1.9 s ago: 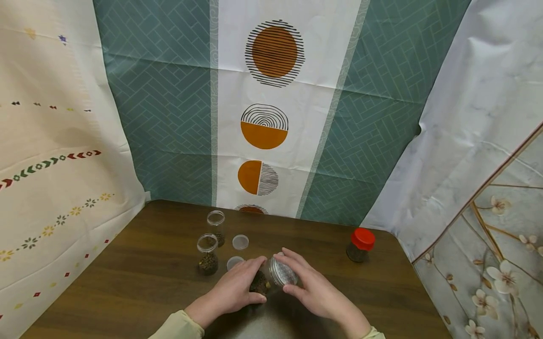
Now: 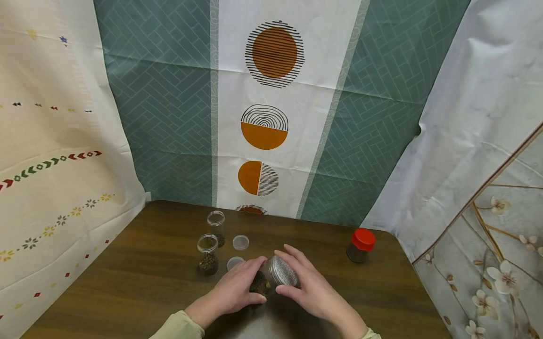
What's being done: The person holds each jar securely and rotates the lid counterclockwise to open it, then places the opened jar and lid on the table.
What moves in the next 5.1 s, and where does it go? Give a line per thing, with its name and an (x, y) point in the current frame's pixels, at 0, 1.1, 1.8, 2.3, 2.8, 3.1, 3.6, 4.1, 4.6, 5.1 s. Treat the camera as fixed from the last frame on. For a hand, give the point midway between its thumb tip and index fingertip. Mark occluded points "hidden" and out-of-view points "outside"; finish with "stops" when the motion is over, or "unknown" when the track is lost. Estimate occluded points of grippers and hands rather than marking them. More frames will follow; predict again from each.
large clear jar of dried leaves: (266, 278) (266, 277) (266, 276) (267, 273) (271, 267) (273, 260) (273, 250) (275, 243) (274, 236) (273, 235)
white patterned lid: (283, 271) (283, 271) (290, 268) (298, 266) (306, 262) (308, 260) (304, 255) (300, 252) (296, 249) (294, 249)
left hand: (264, 281) (263, 281) (263, 282) (262, 277) (264, 270) (266, 264) (266, 254) (269, 248) (269, 243) (269, 239)
right hand: (272, 271) (273, 269) (280, 266) (288, 264) (296, 261) (299, 259) (297, 254) (293, 251) (289, 250) (287, 250)

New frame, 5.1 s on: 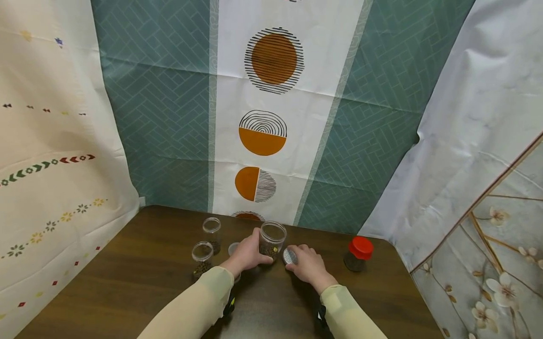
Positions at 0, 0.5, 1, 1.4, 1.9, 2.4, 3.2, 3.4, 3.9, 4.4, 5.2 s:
left hand: (266, 247) (263, 245) (262, 244) (261, 245) (256, 242) (255, 244) (263, 257) (266, 262) (272, 268) (277, 273) unknown
right hand: (284, 257) (284, 258) (283, 256) (283, 257) (282, 259) (293, 266) (318, 276) (322, 277) (333, 274) (344, 267) (350, 257)

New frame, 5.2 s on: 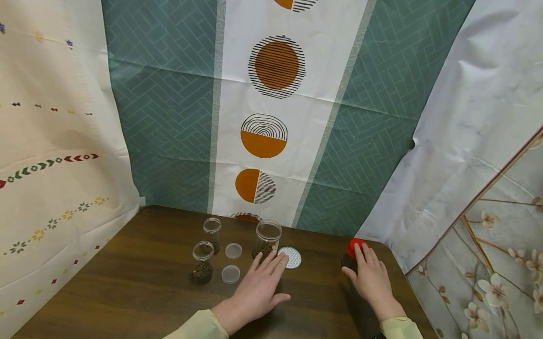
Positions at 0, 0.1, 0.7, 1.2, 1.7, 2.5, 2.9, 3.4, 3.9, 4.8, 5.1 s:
jar with red lid: (354, 254) (354, 254) (353, 254) (348, 253) (341, 255) (328, 261) (322, 266) (314, 271) (301, 276) (279, 282) (270, 285)
right hand: (347, 258) (348, 258) (348, 257) (344, 259) (337, 261) (325, 270) (319, 276) (310, 280) (299, 287) (277, 293) (268, 297)

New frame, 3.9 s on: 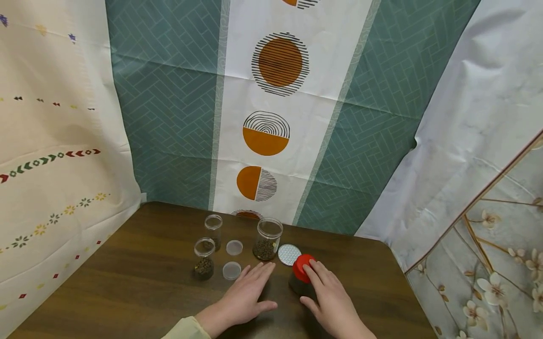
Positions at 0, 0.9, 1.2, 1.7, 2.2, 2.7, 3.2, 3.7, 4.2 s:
jar with red lid: (303, 273) (281, 280) (272, 282) (264, 284) stops
left hand: (273, 286) (266, 287) (264, 286) (260, 287) (259, 291) stops
right hand: (300, 284) (278, 290) (269, 294) (260, 298) (259, 299) (260, 298) (259, 297) (262, 294) (265, 294)

